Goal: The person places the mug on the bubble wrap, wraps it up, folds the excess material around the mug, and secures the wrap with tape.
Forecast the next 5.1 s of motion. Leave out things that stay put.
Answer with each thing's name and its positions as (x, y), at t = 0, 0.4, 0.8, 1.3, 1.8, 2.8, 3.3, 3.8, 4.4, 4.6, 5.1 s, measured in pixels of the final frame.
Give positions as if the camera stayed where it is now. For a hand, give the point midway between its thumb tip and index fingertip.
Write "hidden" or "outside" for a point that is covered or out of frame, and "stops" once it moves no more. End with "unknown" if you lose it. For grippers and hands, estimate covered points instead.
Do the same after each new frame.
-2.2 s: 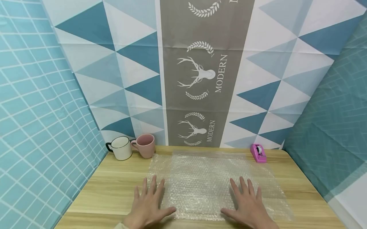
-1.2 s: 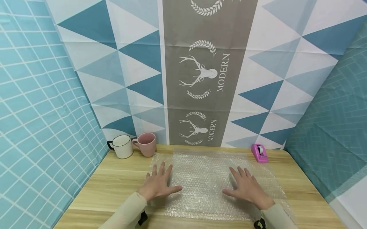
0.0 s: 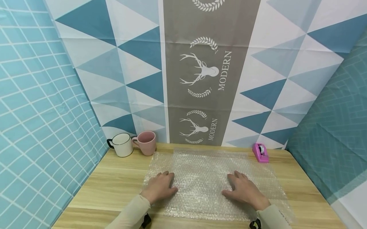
wide bubble wrap sheet: (212, 184) (213, 184) (212, 186) (212, 189) (211, 193) (211, 195) (211, 191) (211, 188) (211, 187) stops
left hand: (172, 186) (171, 188) (170, 191) (168, 196) (168, 199) (167, 201) (167, 196) (167, 193) stops
right hand: (223, 186) (223, 187) (226, 189) (228, 195) (228, 198) (228, 202) (227, 198) (226, 194) (227, 191) (228, 186) (236, 174)

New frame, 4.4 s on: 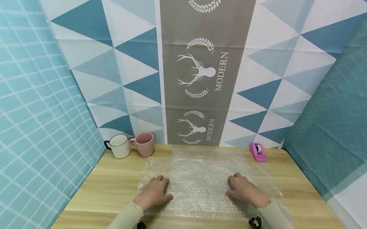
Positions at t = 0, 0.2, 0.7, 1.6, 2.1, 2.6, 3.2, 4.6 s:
left hand: (167, 191) (167, 191) (167, 191) (165, 190) (153, 170) (135, 146) (143, 138) (146, 145)
right hand: (225, 191) (226, 186) (234, 173) stops

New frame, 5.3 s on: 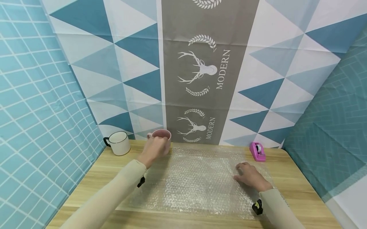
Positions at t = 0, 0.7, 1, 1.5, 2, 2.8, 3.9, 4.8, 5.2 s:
pink mug: (162, 141) (183, 154) (191, 159) (199, 167) (204, 170) stops
left hand: (160, 146) (183, 160) (191, 165) (196, 175) (198, 177) (196, 177) (198, 178) (177, 169) (157, 167)

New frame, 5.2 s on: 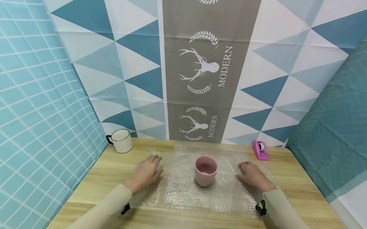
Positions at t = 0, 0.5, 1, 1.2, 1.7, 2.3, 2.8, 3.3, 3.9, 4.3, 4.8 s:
wide bubble wrap sheet: (210, 180) (210, 180) (210, 180) (210, 180) (209, 180) (210, 180) (210, 179) (211, 179) (214, 178) (216, 178) (218, 178)
left hand: (158, 165) (147, 159) (146, 164) (146, 164) (146, 163) (149, 162) (157, 156) (172, 152) (191, 150) (203, 148) (213, 152)

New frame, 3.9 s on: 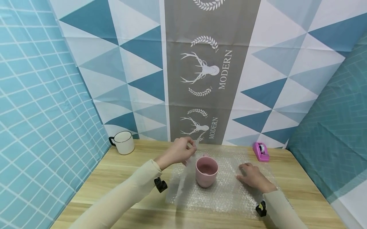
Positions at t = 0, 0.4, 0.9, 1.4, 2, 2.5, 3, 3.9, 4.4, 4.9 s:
left hand: (193, 150) (204, 148) (214, 152) (215, 165) (207, 173) (210, 182) (204, 184) (204, 183) (208, 178) (202, 182)

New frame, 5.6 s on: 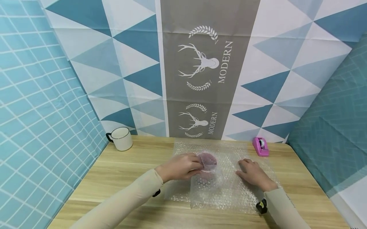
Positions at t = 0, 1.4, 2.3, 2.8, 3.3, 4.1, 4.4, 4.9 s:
wide bubble wrap sheet: (220, 177) (220, 178) (221, 177) (221, 177) (221, 178) (218, 176) (216, 175) (212, 173)
right hand: (236, 169) (275, 169) (267, 168) (271, 177) (265, 169) (240, 155) (227, 150) (210, 146)

